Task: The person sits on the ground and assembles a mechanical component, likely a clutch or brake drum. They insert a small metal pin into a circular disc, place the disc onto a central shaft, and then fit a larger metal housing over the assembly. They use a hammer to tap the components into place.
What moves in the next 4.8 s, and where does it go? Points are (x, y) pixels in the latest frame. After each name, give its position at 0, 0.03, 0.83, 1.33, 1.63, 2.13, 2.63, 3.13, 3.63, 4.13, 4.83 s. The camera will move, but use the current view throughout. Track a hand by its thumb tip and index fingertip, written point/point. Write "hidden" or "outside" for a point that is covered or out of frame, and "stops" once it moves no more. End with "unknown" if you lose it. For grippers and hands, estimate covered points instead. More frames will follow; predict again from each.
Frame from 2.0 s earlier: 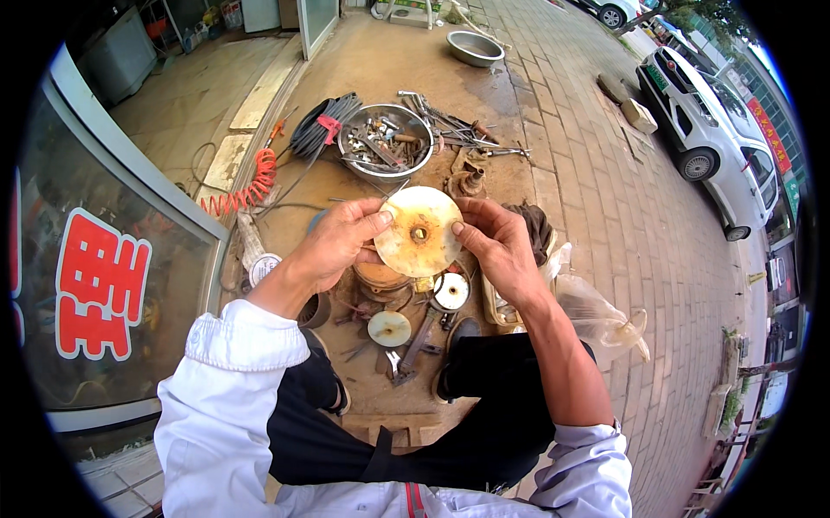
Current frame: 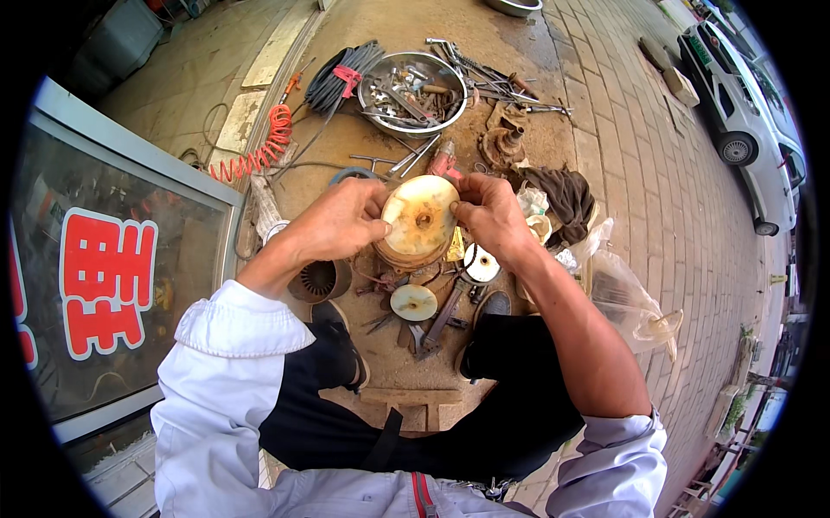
large rust-stained cream disc: (420, 216) (420, 216) (410, 219) (412, 222) (412, 230) (413, 235) (413, 237) (410, 236) (411, 225) stops
left hand: (387, 229)/(392, 217) (385, 226)/(390, 215) (380, 210)/(378, 205) (398, 168)/(394, 191) (402, 176)/(395, 203) (404, 186)/(394, 196) (401, 191)/(392, 194) (402, 193)/(392, 201) (383, 202)/(396, 176) (391, 224)/(409, 207) (408, 320)/(394, 318)
right hand: (454, 207)/(447, 197) (453, 207)/(447, 198) (443, 212)/(447, 205) (440, 169)/(448, 190) (429, 174)/(436, 200) (428, 184)/(435, 202) (426, 191)/(435, 209) (424, 191)/(435, 209) (509, 169)/(503, 167) (520, 183)/(517, 183) (530, 179)/(529, 167)

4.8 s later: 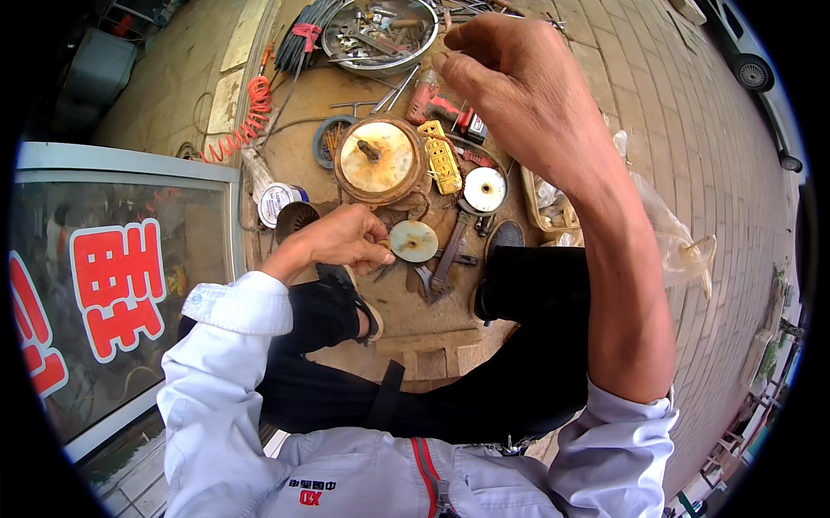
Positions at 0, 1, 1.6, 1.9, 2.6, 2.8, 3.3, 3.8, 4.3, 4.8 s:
left hand: (391, 261)/(378, 260) (374, 233)/(381, 230) (305, 152)/(303, 147) (292, 173)/(289, 166) (326, 132)/(329, 128) (333, 147)/(334, 143) (332, 149)/(334, 142) (339, 154)/(336, 143) (328, 157)/(329, 157) (331, 152)/(343, 139)
right hand: (455, 64)/(465, 57) (464, 64)/(469, 56) (468, 97)/(474, 79) (457, 109)/(462, 90) (426, 200)/(415, 155) (429, 218)/(416, 172) (438, 237)/(411, 177) (437, 239)/(410, 175) unknown

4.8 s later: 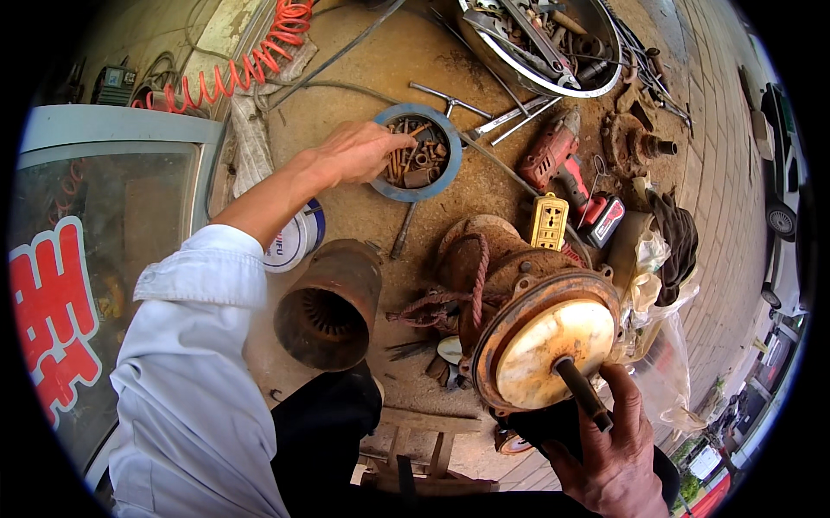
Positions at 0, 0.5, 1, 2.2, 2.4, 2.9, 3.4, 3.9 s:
left hand: (382, 156)/(408, 143) (381, 150)/(403, 138) (397, 151)/(424, 148) (397, 141)/(419, 139) (400, 161)/(426, 159) (398, 157)/(425, 153) (411, 156)/(425, 147) (425, 154)/(424, 148)

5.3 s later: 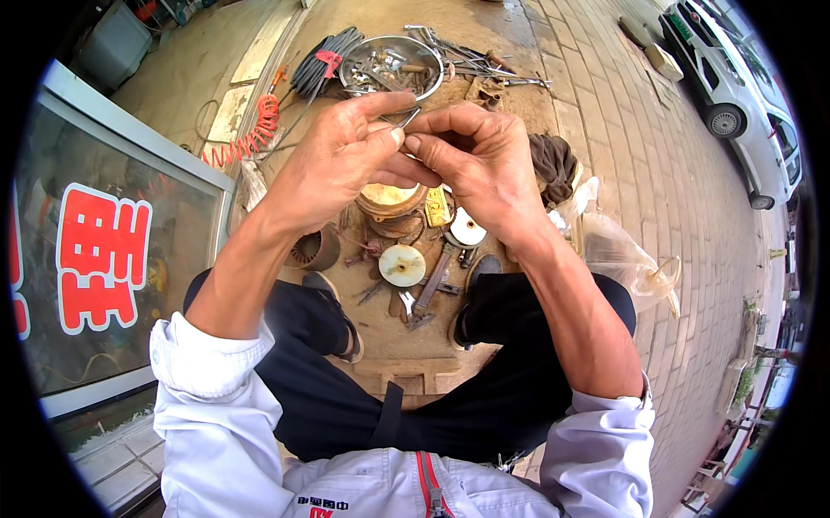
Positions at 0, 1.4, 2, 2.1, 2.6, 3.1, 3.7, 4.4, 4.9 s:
claw hammer with dark handle: (432, 285) (432, 285) (432, 285) (432, 285) (432, 285) (432, 285) (432, 285) (432, 285) (441, 270)
small metal pin: (403, 137) (399, 179) (399, 179) (400, 179) (400, 178) (399, 177) (396, 179) hidden hidden
left hand: (407, 127)/(418, 105) (332, 104)/(331, 83) (319, 108)/(320, 86) (318, 109)/(319, 87) (316, 116)/(316, 91) (324, 126)/(323, 97) (326, 130)/(327, 99) (320, 126)/(321, 97) (325, 138)/(324, 107)
right hand: (415, 141)/(412, 137) (400, 183)/(404, 180) (403, 181)/(407, 179) (404, 181)/(408, 179) (402, 183)/(405, 180) (402, 183)/(402, 178) (400, 185)/(402, 178) (462, 189)/(460, 191) (427, 285)/(446, 291)

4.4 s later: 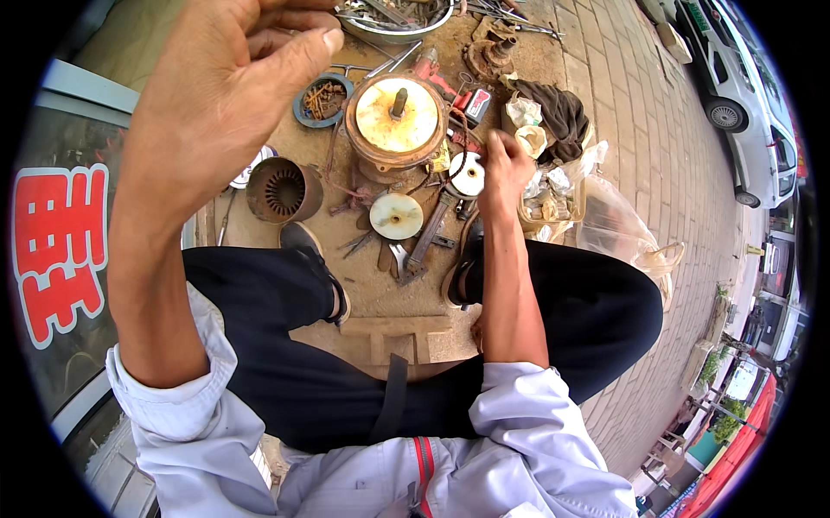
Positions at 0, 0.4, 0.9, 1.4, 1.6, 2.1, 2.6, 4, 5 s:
claw hammer with dark handle: (431, 231) (438, 221) (457, 224) (476, 215) (445, 197) (420, 170) (415, 165) (425, 162) (469, 169)
left hand: (336, 42)/(335, 3) (339, 61)/(338, 19) (340, 88)/(342, 49) (337, 87)/(332, 54) (333, 91)/(326, 58) (320, 87)/(309, 58) (325, 94)/(311, 69) (375, 147)/(381, 83) (393, 123)/(381, 87)
right hand: (477, 138)/(473, 139) (420, 236)/(438, 243) (440, 226)/(440, 234) (459, 235)/(469, 227) (442, 213)/(454, 217) (436, 192)/(449, 208) (431, 192)/(444, 203) (422, 199)/(437, 212) (448, 203)/(460, 218)

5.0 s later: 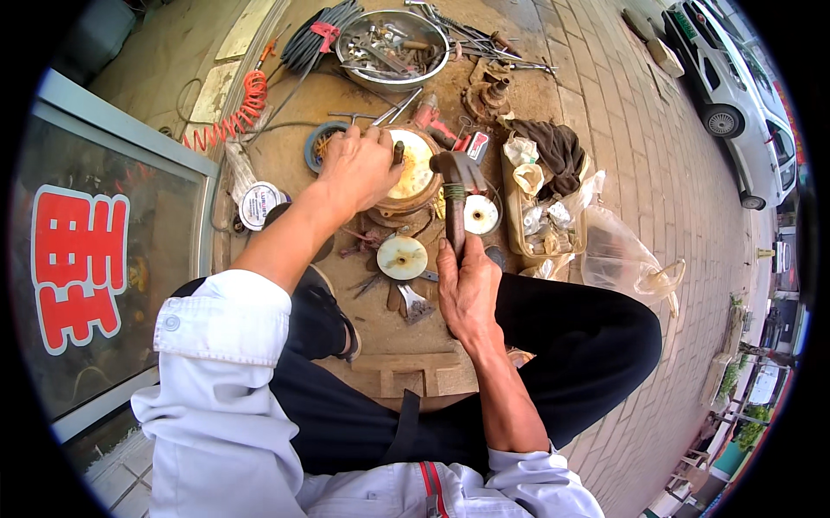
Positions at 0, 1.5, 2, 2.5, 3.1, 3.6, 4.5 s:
claw hammer with dark handle: (455, 211) (461, 211) (435, 208) (431, 206) (470, 232) (439, 290) (417, 311)
left hand: (393, 171)/(381, 138) (373, 180)/(386, 133) unknown
right hand: (445, 243)/(457, 256) (461, 252)/(471, 215) (438, 247)/(452, 196) (438, 243)/(447, 196) (461, 266)/(478, 228) (436, 307)/(448, 297) (425, 264)/(432, 267)

